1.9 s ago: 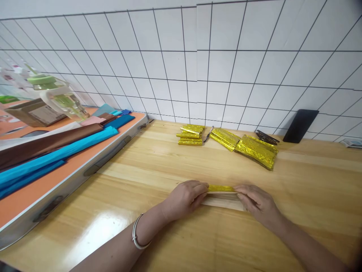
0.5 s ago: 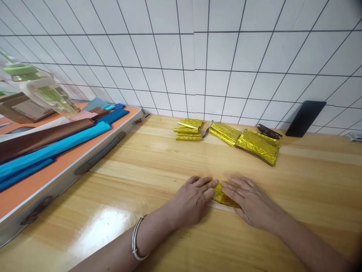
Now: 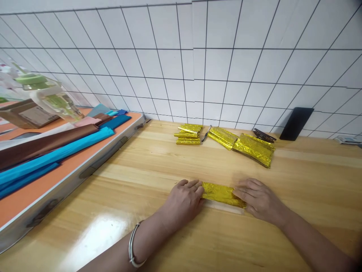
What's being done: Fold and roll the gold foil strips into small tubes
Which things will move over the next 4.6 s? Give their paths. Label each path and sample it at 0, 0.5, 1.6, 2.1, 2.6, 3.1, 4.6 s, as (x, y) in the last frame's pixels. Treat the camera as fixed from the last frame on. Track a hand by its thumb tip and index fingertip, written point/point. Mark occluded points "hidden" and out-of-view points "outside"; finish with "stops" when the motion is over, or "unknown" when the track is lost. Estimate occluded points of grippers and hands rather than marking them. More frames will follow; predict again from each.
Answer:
gold foil sheet with brown paper backing: (222, 196) (221, 197) (219, 178) (218, 174) (216, 171) (219, 178) (214, 177)
left hand: (202, 198)/(202, 196) (202, 202)/(201, 197) (202, 165)/(205, 156) (202, 162)/(204, 151) (202, 160)/(199, 152) (202, 192)/(210, 180) (199, 178)/(196, 184)
right hand: (247, 200)/(234, 192) (245, 203)/(235, 197) (234, 170)/(233, 161) (240, 188)/(236, 174) (230, 194)/(226, 182) (237, 187)/(230, 183) (230, 177)/(234, 185)

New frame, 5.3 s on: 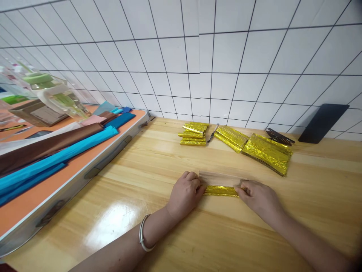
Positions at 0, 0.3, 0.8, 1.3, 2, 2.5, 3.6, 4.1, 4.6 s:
gold foil sheet with brown paper backing: (221, 187) (221, 186) (219, 186) (220, 186) (222, 187) (224, 190) (225, 189) (225, 189) (224, 193)
left hand: (204, 185)/(199, 191) (204, 186)/(200, 189) (213, 214)/(223, 200) (216, 214)/(224, 198) (217, 215)/(224, 201) (221, 214)/(228, 198) (226, 219)/(229, 199) (225, 220)/(230, 198) (221, 225)/(227, 200)
right hand: (239, 187)/(245, 195) (239, 187)/(244, 194) (240, 188)/(243, 193) (240, 188)/(245, 194) (246, 190)/(250, 197) (252, 193)/(255, 198) (234, 218)/(229, 199) (235, 215)/(230, 199) (254, 217)/(247, 205)

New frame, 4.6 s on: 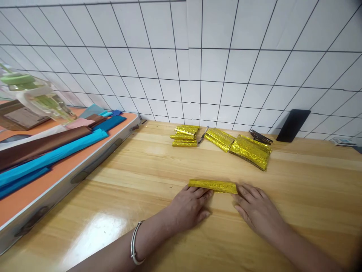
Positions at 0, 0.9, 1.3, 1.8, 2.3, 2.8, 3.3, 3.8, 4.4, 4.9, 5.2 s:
gold foil sheet with brown paper backing: (213, 187) (214, 183) (214, 182) (214, 183) (214, 184) (215, 186) (215, 185) (213, 179) (214, 184) (214, 181) (213, 179)
left hand: (211, 213)/(215, 192) (210, 212)/(216, 191) (210, 213)/(215, 191) (203, 214)/(208, 192) (192, 212)/(198, 191) (185, 210)/(191, 193) (217, 216)/(217, 195) (213, 213)/(217, 193) (209, 219)/(212, 193) (211, 217)/(213, 193) (199, 208)/(205, 193)
right hand: (239, 205)/(233, 196) (225, 206)/(220, 193) (217, 209)/(215, 190) (217, 209)/(216, 191) (223, 207)/(220, 192) (225, 207)/(222, 192) (224, 207)/(221, 192) (221, 207)/(215, 187) (225, 211)/(219, 193) (221, 209)/(217, 194) (230, 206)/(225, 194)

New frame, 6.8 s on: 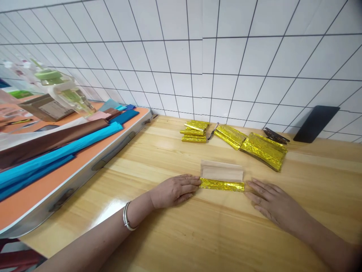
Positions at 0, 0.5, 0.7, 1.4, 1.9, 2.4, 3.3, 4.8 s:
gold foil sheet with brown paper backing: (222, 178) (224, 184) (224, 183) (224, 181) (223, 187) (223, 187) (226, 184) (221, 198)
left hand: (192, 195)/(201, 192) (198, 205)/(208, 188) (214, 214)/(223, 190) (222, 214)/(225, 191) (204, 211)/(210, 195) (202, 208)/(208, 193) (218, 185)/(217, 170) (214, 196)/(220, 191)
right hand: (257, 205)/(246, 193) (257, 205)/(247, 194) (258, 205)/(247, 194) (234, 214)/(227, 197) (242, 213)/(236, 199) (254, 212)/(244, 198) (236, 204)/(235, 208) (243, 205)/(232, 196)

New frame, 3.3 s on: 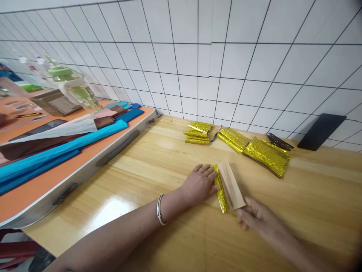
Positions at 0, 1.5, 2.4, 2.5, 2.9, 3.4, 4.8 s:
gold foil sheet with brown paper backing: (228, 188) (222, 202) (219, 196) stops
left hand: (219, 188)/(219, 173) (215, 200)/(222, 195) (207, 204)/(211, 204) (206, 204)/(209, 203) (203, 201)/(205, 201) (205, 200)/(209, 194) (208, 208)/(217, 199)
right hand: (237, 209)/(236, 213) (244, 210)/(233, 201) (240, 202)/(239, 204) (239, 198)/(240, 201) (236, 194)/(240, 197) (234, 194)/(238, 196) (237, 195)/(230, 191)

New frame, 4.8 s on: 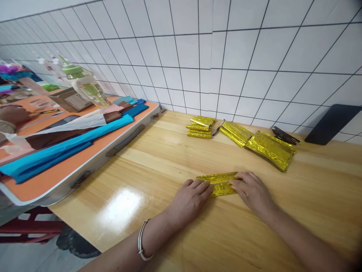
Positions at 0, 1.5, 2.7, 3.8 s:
gold foil sheet with brown paper backing: (218, 185) (215, 184) (208, 189) (214, 172)
left hand: (207, 197)/(216, 188) (212, 232)/(215, 191) (188, 236)/(203, 205) (204, 205)/(212, 185)
right hand: (237, 186)/(230, 182) (214, 200)/(211, 177) (216, 213)/(208, 180) (221, 176)/(216, 162)

